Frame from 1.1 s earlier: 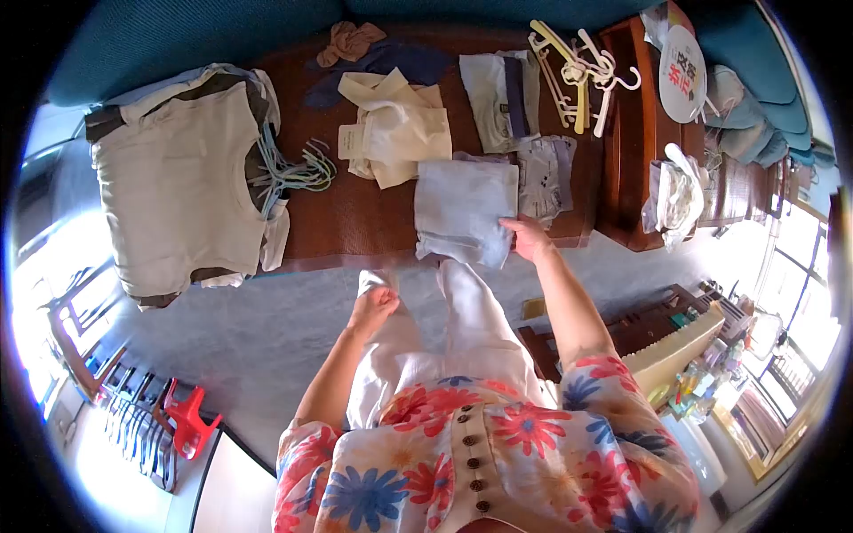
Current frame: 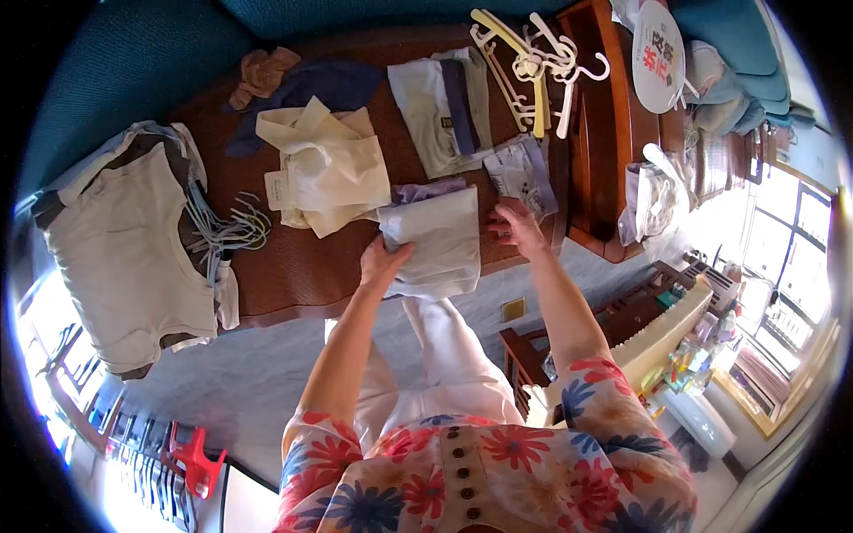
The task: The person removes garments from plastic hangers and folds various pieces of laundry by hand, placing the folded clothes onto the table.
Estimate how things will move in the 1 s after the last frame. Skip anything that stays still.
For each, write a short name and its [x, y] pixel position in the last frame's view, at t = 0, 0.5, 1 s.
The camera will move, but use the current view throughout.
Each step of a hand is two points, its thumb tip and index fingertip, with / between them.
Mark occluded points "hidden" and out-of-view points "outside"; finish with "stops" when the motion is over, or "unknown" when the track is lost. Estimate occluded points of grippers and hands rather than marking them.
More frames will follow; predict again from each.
folded light gray garment: [433, 243] [454, 241] [455, 243]
left hand: [411, 247]/[396, 237] [423, 244]/[421, 251] [408, 262]/[398, 253]
right hand: [497, 208]/[498, 204] [525, 213]/[540, 194] [521, 232]/[530, 222]

